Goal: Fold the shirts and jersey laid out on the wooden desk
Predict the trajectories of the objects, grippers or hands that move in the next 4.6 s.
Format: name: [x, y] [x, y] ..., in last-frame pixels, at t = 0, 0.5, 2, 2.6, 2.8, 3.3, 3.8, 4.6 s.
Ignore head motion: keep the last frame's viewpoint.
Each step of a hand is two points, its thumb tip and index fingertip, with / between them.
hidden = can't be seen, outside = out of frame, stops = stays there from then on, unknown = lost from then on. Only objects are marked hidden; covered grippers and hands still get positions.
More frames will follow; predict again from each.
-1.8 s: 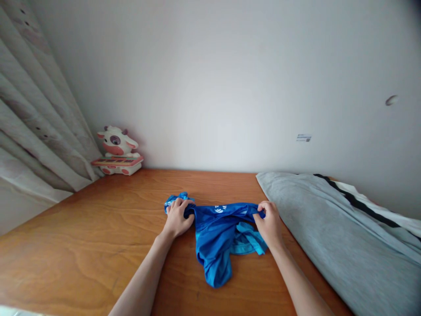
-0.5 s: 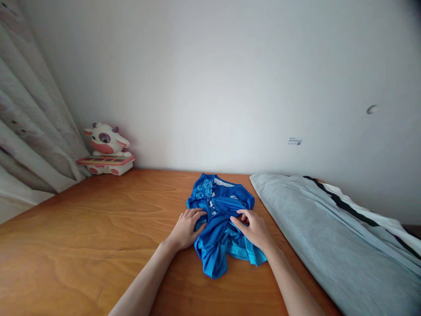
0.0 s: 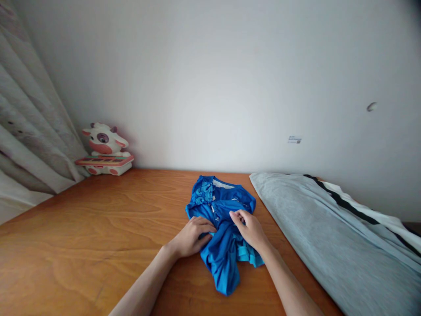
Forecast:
blue marathon jersey: [222, 225] [222, 224] [215, 209] [215, 205] [214, 205] [215, 206] [214, 205] [219, 217]
left hand: [213, 235]/[219, 236] [213, 214]/[216, 219] [206, 223]/[210, 212] [203, 226]/[207, 200] [191, 216]/[197, 199] [196, 210]/[192, 213] [183, 216]/[191, 207] [193, 208]/[197, 213]
right hand: [230, 216]/[231, 219] [226, 230]/[220, 218] [223, 232]/[221, 220] [235, 209]/[229, 208] [247, 203]/[244, 202] [269, 200]/[263, 200] [237, 220]/[240, 211] [283, 204]/[269, 209]

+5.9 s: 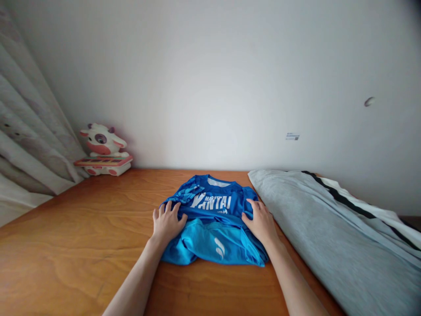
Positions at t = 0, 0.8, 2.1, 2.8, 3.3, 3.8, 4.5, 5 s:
blue marathon jersey: [214, 219] [211, 222] [208, 240] [209, 240] [210, 239] [211, 239] [210, 239] [209, 232]
left hand: [184, 212]/[180, 203] [161, 198]/[162, 198] [178, 209]/[174, 204] [181, 209]/[182, 206] [181, 211]/[185, 211] [179, 221]/[190, 207] [181, 210]/[185, 212] [157, 194]/[155, 180]
right hand: [245, 213]/[245, 202] [249, 211]/[248, 207] [244, 214]/[244, 210] [260, 214]/[258, 211] [251, 210]/[248, 204] [250, 206]/[245, 201] [250, 202]/[251, 208] [256, 200]/[254, 188]

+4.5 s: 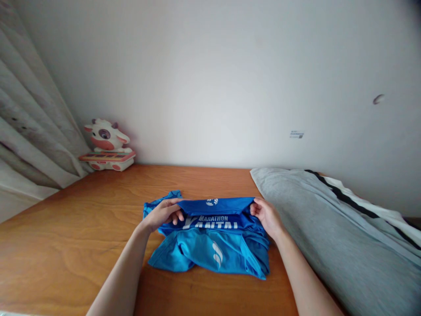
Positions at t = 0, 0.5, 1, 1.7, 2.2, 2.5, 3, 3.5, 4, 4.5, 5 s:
blue marathon jersey: [212, 233] [211, 226] [212, 221] [210, 220] [210, 220] [210, 221] [210, 223] [210, 222] [206, 228] stops
left hand: [184, 205]/[188, 207] [160, 188]/[159, 175] [184, 200]/[185, 194] [176, 207]/[184, 199] [195, 211]/[188, 221] [189, 205]/[183, 215] [182, 204]/[179, 198] [185, 201]/[182, 196] [192, 214]/[181, 199] [192, 216]/[181, 197] [189, 222]/[181, 200]
right hand: [253, 199]/[253, 204] [258, 197]/[257, 185] [253, 199]/[250, 197] [253, 209]/[248, 203] [233, 213]/[240, 228] [234, 215]/[244, 233] [238, 208]/[241, 218] [241, 209]/[240, 202] [239, 210]/[242, 209] [238, 220]/[240, 211] [236, 228]/[238, 214]

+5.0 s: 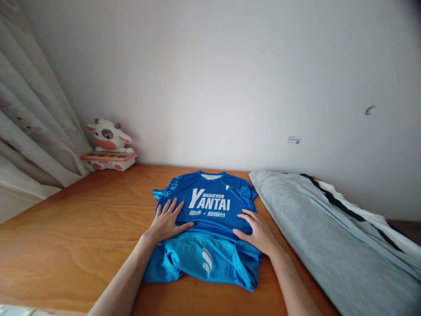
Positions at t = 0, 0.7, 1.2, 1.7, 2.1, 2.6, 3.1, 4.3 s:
left hand: [191, 222]/[183, 201] [187, 225]/[180, 202] [193, 201]/[197, 191] [198, 202]/[198, 193] [192, 196]/[195, 192] [191, 200]/[196, 195] [192, 202]/[197, 195] [186, 210]/[190, 206]
right hand: [236, 229]/[237, 216] [238, 233]/[238, 226] [239, 232]/[238, 225] [240, 229]/[239, 224] [240, 217]/[241, 217] [218, 209]/[219, 201] [223, 209]/[227, 203] [221, 212]/[228, 201]

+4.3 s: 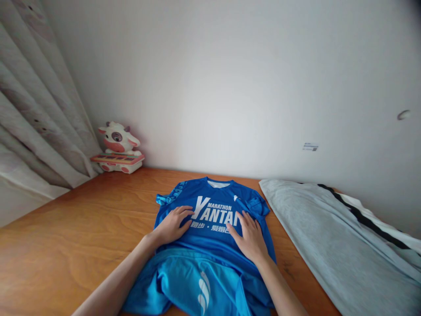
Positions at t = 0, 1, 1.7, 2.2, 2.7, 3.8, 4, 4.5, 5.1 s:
left hand: [191, 220]/[195, 215] [165, 195]/[161, 198] [171, 203]/[175, 199] [182, 208]/[177, 210] unknown
right hand: [229, 225]/[237, 213] [266, 211]/[269, 208] [259, 212]/[260, 203] [253, 215]/[252, 207] [245, 220]/[241, 215] [245, 219]/[242, 216] [234, 213]/[234, 211] [213, 212]/[210, 207] [213, 212]/[208, 204]

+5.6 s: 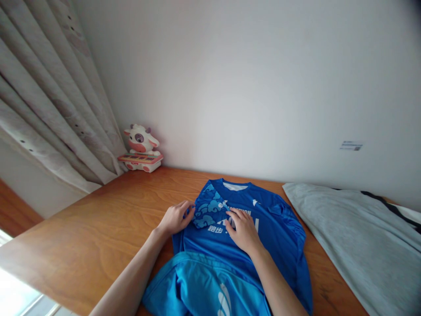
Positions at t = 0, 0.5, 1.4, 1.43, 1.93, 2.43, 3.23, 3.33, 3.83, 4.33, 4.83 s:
left hand: [193, 211]/[196, 208] [200, 225]/[202, 225] [209, 186]/[216, 183] [210, 186]/[216, 183] [208, 184]/[212, 182] [216, 201]/[211, 191] [216, 208]/[217, 199] [220, 206]/[218, 197] unknown
right hand: [227, 220]/[224, 213] [230, 219]/[225, 215] [231, 218]/[226, 212] [231, 218]/[227, 212] [230, 219]/[227, 211] [230, 219]/[226, 214] [220, 223]/[220, 215] [227, 219]/[226, 214] [284, 218]/[287, 215] [304, 218]/[319, 215] [332, 217]/[313, 220]

